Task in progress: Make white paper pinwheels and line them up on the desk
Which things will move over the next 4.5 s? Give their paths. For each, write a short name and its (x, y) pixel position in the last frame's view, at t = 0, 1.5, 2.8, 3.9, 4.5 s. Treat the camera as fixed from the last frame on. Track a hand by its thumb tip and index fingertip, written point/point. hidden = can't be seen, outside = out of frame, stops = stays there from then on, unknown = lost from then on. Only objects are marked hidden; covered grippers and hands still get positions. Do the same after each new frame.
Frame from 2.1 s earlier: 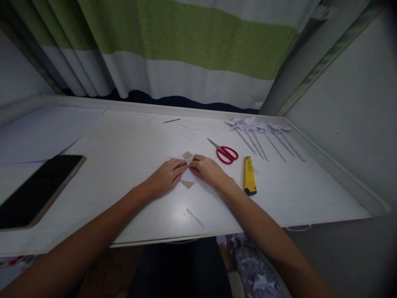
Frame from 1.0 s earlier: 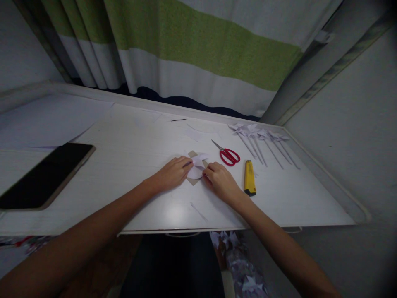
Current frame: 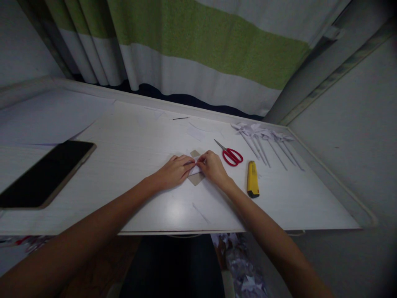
right hand: (198, 162)/(198, 163) (198, 164)/(197, 168) (206, 166)/(199, 166) (207, 165)/(198, 166) (202, 171)/(200, 167)

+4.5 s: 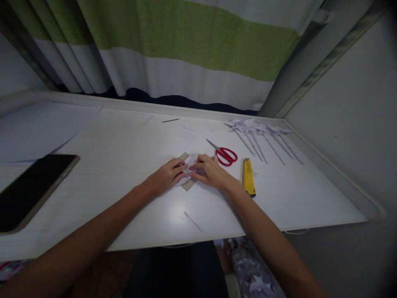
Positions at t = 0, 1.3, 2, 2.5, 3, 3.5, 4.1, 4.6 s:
left hand: (187, 175)/(190, 168) (186, 165)/(189, 165) (188, 167)/(189, 168) (187, 167)/(189, 169) (187, 167)/(189, 168) (187, 165)/(189, 168) (185, 169)/(190, 165) (184, 170)/(190, 166)
right hand: (191, 175)/(190, 171) (193, 174)/(190, 172) (192, 175)/(190, 172) (194, 176)/(189, 168) (190, 165)/(193, 167) stops

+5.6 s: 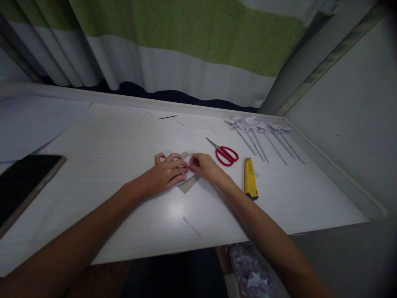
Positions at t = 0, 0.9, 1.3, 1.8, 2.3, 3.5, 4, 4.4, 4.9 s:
yellow utility knife: (250, 178) (250, 178) (250, 178) (250, 178) (250, 178) (251, 178) (255, 159) (223, 166) (222, 167)
right hand: (192, 166)/(191, 167) (198, 168)/(196, 166) (196, 169)/(195, 167) (194, 174)/(194, 173) (194, 173)/(193, 174) (258, 180)/(243, 173) (232, 151)/(238, 146) (200, 160)/(201, 156) (197, 163)/(195, 160)

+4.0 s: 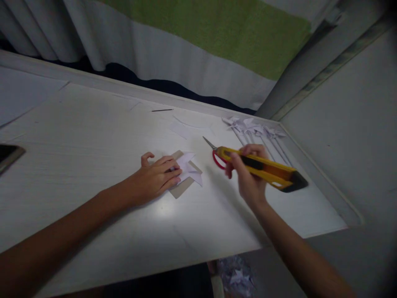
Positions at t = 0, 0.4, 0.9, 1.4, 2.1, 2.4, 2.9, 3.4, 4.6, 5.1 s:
yellow utility knife: (261, 168) (219, 170) (215, 169) (215, 172) (208, 183) (208, 184) (209, 187) (220, 163) (203, 150) (204, 150)
left hand: (178, 177)/(182, 174) (180, 179)/(181, 174) (179, 180)/(182, 174) stops
right hand: (234, 157)/(242, 151) (197, 164)/(198, 158) (193, 166)/(191, 162) (192, 170)/(189, 163) (188, 173)/(185, 170) (189, 174)/(185, 171) (189, 176)/(185, 175) (202, 160)/(201, 151) (191, 151)/(191, 162) (192, 152)/(192, 162)

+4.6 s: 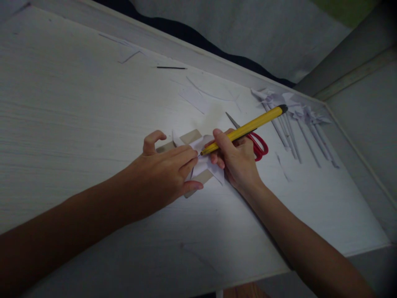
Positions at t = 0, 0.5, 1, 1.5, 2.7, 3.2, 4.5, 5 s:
yellow utility knife: (245, 130) (244, 130) (244, 131) (245, 130) (243, 129) (243, 130) (302, 190) (293, 163)
right hand: (217, 130)/(213, 147) (216, 131)/(213, 147) (217, 131)/(214, 146) (220, 126)/(217, 145) (217, 130)/(213, 143) (218, 129)/(213, 142) (226, 155)/(218, 156) unknown

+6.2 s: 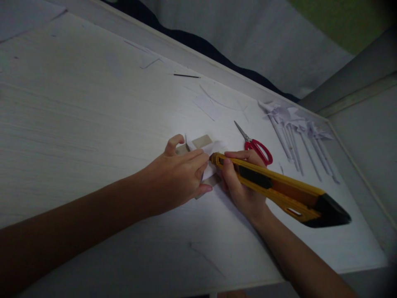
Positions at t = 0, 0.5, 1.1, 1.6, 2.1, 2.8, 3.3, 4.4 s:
yellow utility knife: (275, 186) (273, 189) (253, 215) (251, 219) (279, 188) (275, 178) (275, 178) hidden
right hand: (225, 163)/(226, 159) (223, 164)/(224, 160) (216, 175)/(217, 171) (215, 175)/(218, 173) (230, 165)/(233, 159) (229, 161)/(233, 158) (229, 162)/(234, 157) unknown

